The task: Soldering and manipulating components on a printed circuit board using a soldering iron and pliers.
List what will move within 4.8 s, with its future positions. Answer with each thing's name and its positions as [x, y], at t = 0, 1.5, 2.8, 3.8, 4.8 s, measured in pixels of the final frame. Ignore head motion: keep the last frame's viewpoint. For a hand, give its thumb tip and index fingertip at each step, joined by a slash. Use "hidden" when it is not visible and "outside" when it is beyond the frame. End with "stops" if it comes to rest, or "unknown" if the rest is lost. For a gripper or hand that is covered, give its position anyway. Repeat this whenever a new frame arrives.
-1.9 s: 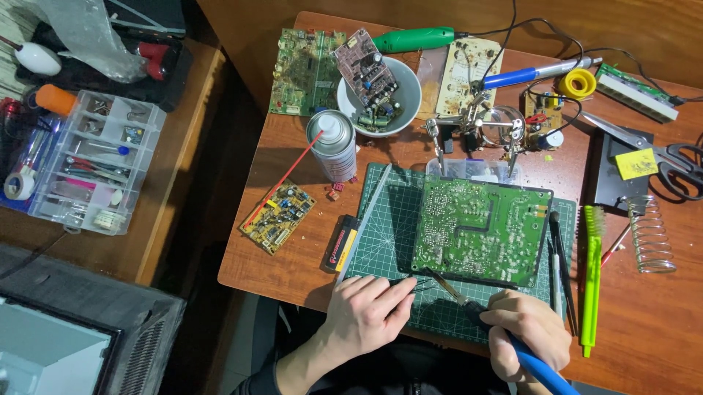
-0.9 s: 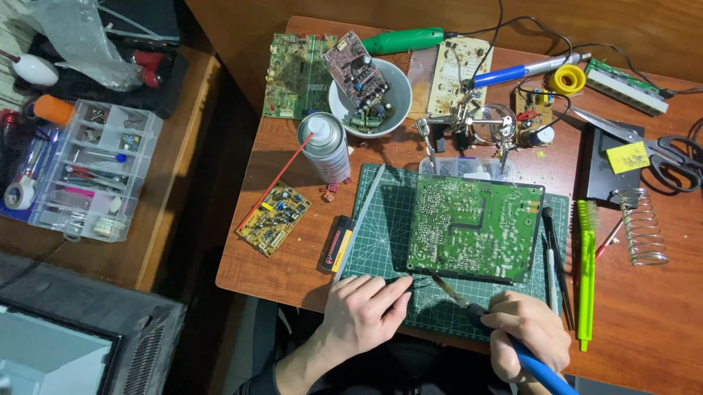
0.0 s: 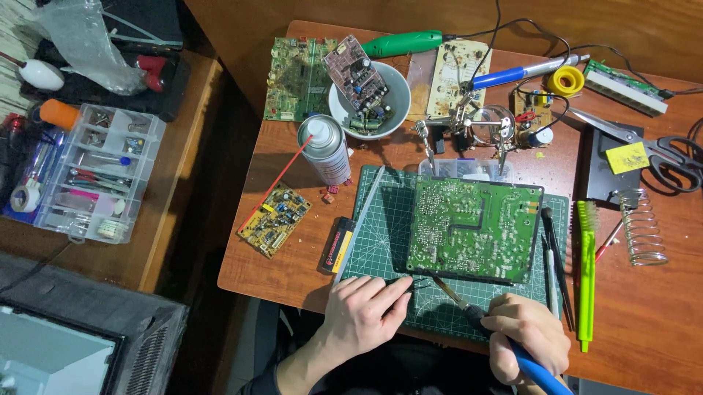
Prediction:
blue-handled soldering iron with black collar: [502, 336] [528, 338] [569, 335] [551, 335] [579, 341]
black curved tweezers: [406, 285] [411, 283] [417, 275] [410, 280] [405, 286]
left hand: [408, 291]/[410, 281] [408, 291]/[413, 279] [418, 280]/[417, 269] [409, 285]/[411, 278] [403, 290]/[401, 287]
right hand: [498, 337]/[483, 327] [534, 337]/[518, 329] [578, 337]/[560, 329] [568, 342]/[543, 328] [608, 355]/[583, 336]

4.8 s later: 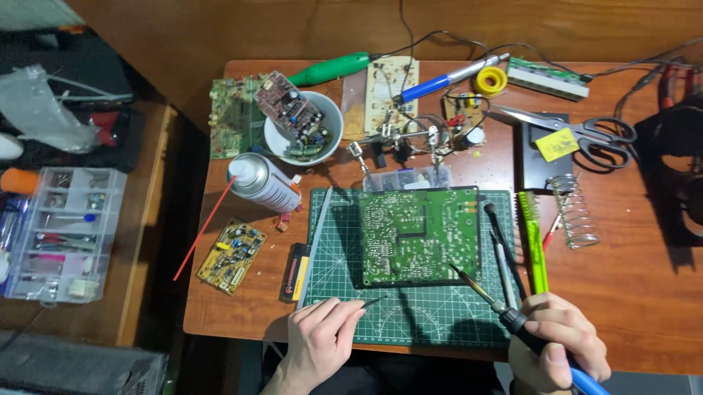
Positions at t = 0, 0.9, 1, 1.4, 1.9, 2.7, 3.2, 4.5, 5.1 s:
blue-handled soldering iron with black collar: [529, 334] [532, 341] [532, 340] [533, 340] [533, 341] [552, 280] [528, 234] [516, 246] [511, 248]
black curved tweezers: [364, 304] [442, 310] [450, 311] [457, 309] [454, 314] [401, 246] [400, 210] [405, 208] [406, 209]
left hand: [362, 308]/[361, 305] [441, 311]/[436, 315] [454, 309]/[440, 324] [454, 306]/[446, 319] [453, 312]/[438, 328] [403, 249]/[402, 239] [399, 215]/[401, 203] stops
right hand: [555, 344]/[533, 328] [541, 342]/[524, 329] [540, 341]/[524, 326] [540, 340]/[523, 326] [539, 340]/[524, 326] [556, 287]/[541, 260] [532, 236]/[516, 223] [517, 253]/[523, 241] [510, 238]/[513, 241]

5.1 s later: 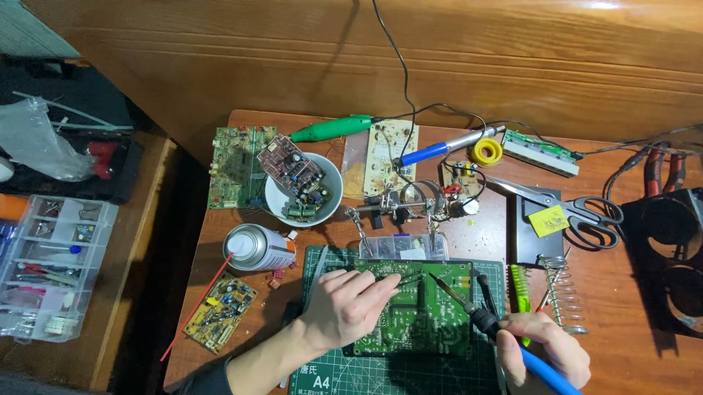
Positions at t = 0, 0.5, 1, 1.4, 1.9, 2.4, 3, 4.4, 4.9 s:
right hand: [501, 326]/[503, 328] [493, 333]/[494, 335] [492, 331]/[491, 331] stops

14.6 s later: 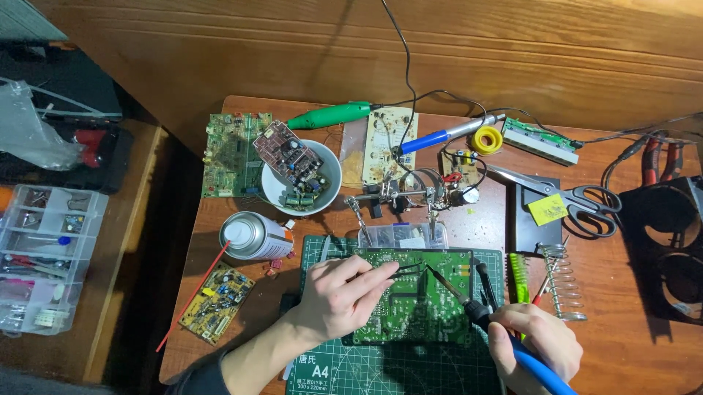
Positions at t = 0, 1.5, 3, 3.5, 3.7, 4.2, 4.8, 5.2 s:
blue-handled soldering iron with black collar: [498, 331] [497, 335] [499, 332] [497, 334] [498, 335] [524, 335] [522, 335] [518, 332]
right hand: [491, 319]/[491, 323] [489, 321]/[489, 328] [492, 320]/[490, 324] [491, 322]/[489, 328] [492, 324]/[491, 328] [527, 322]/[521, 325] [523, 319]/[513, 323] [515, 313]/[507, 318]

